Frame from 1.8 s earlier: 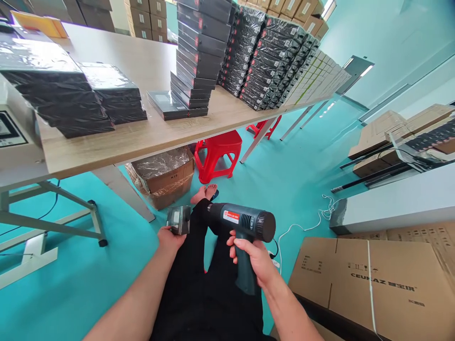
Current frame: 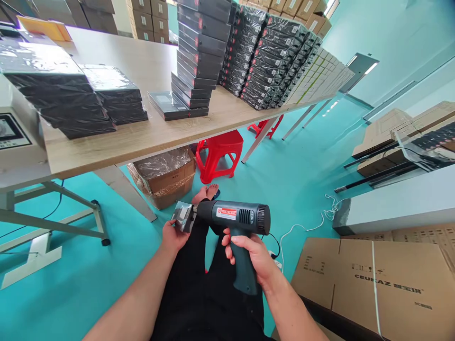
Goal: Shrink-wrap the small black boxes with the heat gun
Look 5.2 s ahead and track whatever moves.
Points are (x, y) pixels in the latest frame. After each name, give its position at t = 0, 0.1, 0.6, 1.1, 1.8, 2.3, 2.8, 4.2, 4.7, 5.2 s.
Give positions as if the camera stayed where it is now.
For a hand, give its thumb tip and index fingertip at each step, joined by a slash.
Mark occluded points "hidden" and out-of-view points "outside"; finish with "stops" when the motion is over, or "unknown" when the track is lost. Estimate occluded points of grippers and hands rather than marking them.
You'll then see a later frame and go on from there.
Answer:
dark teal heat gun: (238, 220) (237, 217) (247, 232) (253, 254) (242, 233) (241, 217) (219, 207) (244, 220) (255, 223) (271, 228)
small black box in plastic film: (183, 217) (184, 216) (184, 214) (179, 219) (181, 230) (167, 132) (163, 93) stops
small black box in plastic film: (110, 80) (110, 80) (110, 80) (110, 80) (110, 80) (110, 80) (110, 80) (187, 188) (210, 216) (208, 221)
left hand: (178, 220)/(181, 214) (178, 219)/(181, 214) (178, 221)/(180, 216) (178, 216)/(183, 210) (176, 215)/(191, 219) (157, 141)/(153, 140) (154, 97)/(158, 92) (190, 192)/(189, 183) (209, 224)/(208, 216) (207, 228)/(207, 220)
right hand: (233, 235)/(227, 230) (232, 234)/(227, 229) (246, 252)/(238, 246) (260, 278)/(247, 271) (250, 257)/(240, 251) (228, 197)/(223, 195) (223, 179)/(224, 168) (247, 229)/(242, 228) unknown

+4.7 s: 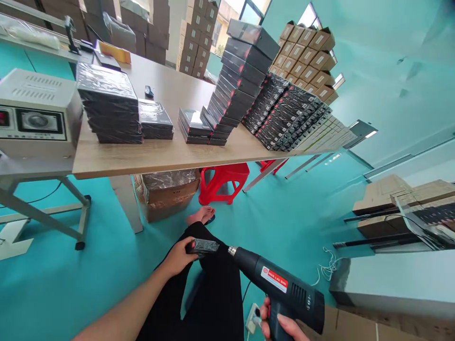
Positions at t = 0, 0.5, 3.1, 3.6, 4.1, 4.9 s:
dark teal heat gun: (249, 269) (268, 281) hidden hidden (239, 260) (225, 263)
small black box in plastic film: (203, 246) (199, 252) (184, 257) (189, 257) (185, 254) (181, 246)
left hand: (200, 256)/(201, 246) (197, 260)/(198, 250) (180, 238)/(195, 241) (195, 241)/(188, 228) (184, 235)/(194, 240) (173, 234)/(186, 236)

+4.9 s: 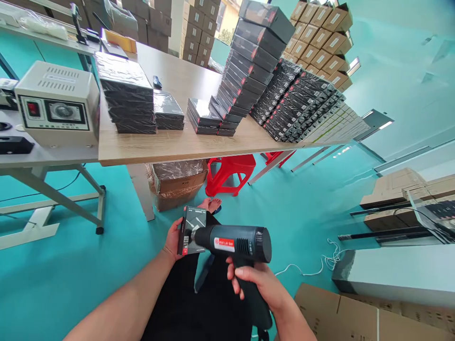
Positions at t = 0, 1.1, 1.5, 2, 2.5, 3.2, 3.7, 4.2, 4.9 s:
dark teal heat gun: (236, 244) (261, 246) (244, 241) (251, 253) (242, 239) (252, 235) (248, 262) (236, 263) (231, 258)
small black box in plastic film: (193, 230) (200, 240) (197, 239) (197, 234) (196, 237) (197, 235) (199, 234) (190, 225) (185, 226)
left hand: (184, 219)/(197, 222) (197, 225)/(209, 232) (196, 225)/(205, 234) (190, 221)/(202, 227) (195, 224)/(204, 230) (193, 223)/(203, 229) (192, 222)/(203, 228) (185, 218)/(196, 220) (186, 219)/(194, 223)
right hand: (236, 268)/(228, 259) (258, 261)/(248, 254) (243, 268)/(235, 258) (245, 275)/(237, 268) (243, 261)/(235, 251) (252, 253)/(246, 248) (249, 289)/(240, 279) (239, 291)/(230, 278) (233, 286)/(226, 272)

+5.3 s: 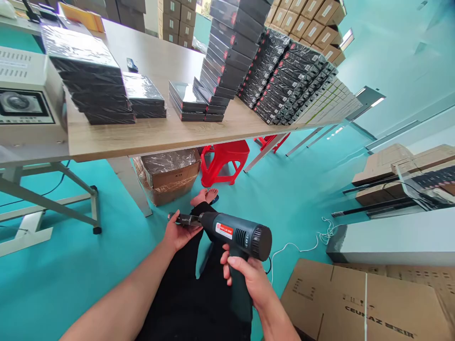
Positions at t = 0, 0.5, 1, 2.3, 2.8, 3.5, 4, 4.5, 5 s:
dark teal heat gun: (237, 236) (246, 240) (231, 238) (258, 254) (253, 253) (257, 243) (250, 233) (240, 257) (245, 263)
small black box in plastic film: (186, 221) (189, 219) (182, 219) (189, 218) (189, 219) (197, 231) (196, 231) (189, 226) (182, 221)
left hand: (180, 212)/(188, 215) (178, 212)/(191, 215) (180, 212)/(188, 215) (182, 222)/(186, 215) (182, 221)/(185, 217) (190, 223)/(192, 221) (191, 223)/(195, 220) unknown
right hand: (229, 262)/(222, 252) (242, 257)/(234, 250) (230, 260)/(224, 251) (257, 276)/(247, 266) (251, 280)/(242, 270) (253, 267)/(243, 254) (248, 256)/(238, 246) (240, 286)/(232, 276) (247, 293)/(237, 283)

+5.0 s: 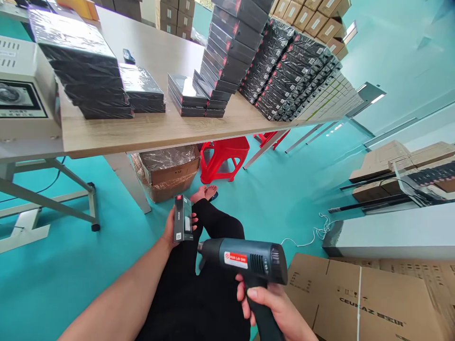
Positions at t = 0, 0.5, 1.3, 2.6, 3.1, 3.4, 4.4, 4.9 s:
dark teal heat gun: (247, 260) (261, 242) (242, 224) (246, 246) (233, 246) (226, 245) (225, 239) (252, 232)
small black box in plastic film: (183, 218) (192, 223) (193, 232) (193, 222) (186, 217) (185, 216) (182, 217) (194, 224)
left hand: (180, 208)/(192, 209) (187, 209)/(201, 212) (193, 212)/(205, 218) (184, 210)/(197, 212) (181, 208)/(187, 214) (183, 209)/(190, 215) (191, 213)/(197, 221) (185, 211)/(194, 217)
right hand: (250, 290)/(240, 280) (262, 256)/(252, 251) (243, 249)/(233, 242) (245, 273)/(236, 264) (236, 269)/(228, 259) (229, 271)/(221, 258) (229, 264)/(222, 261) (248, 250)/(240, 244)

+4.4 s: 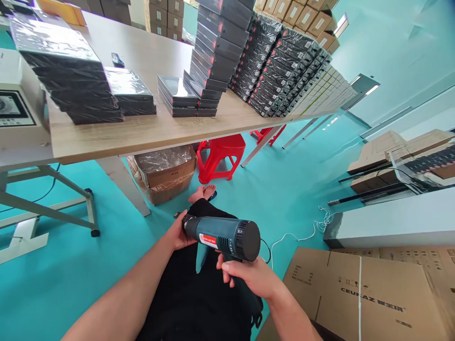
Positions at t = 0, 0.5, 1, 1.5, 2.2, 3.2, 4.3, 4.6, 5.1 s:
dark teal heat gun: (222, 237) (249, 228) (250, 245) (247, 244) (254, 240) (254, 246) (253, 246) (253, 251) (262, 234)
small black box in plastic film: (181, 218) (193, 224) (191, 221) (191, 222) (188, 221) (189, 218) (188, 217) (189, 218) (197, 227)
left hand: (189, 213)/(196, 221) (183, 212)/(192, 217) (181, 211)/(192, 217) (181, 211)/(191, 217) (179, 212)/(187, 215) (182, 219)/(186, 212) (182, 220)/(186, 213) (181, 219)/(186, 213) (189, 223)/(193, 218)
right hand: (226, 261)/(219, 258) (244, 246)/(237, 240) (250, 266)/(239, 259) (244, 265)/(236, 256) (253, 259)/(244, 252) (252, 268)/(243, 260) (250, 267)/(240, 258) (252, 273)/(242, 263) (261, 259)/(249, 248)

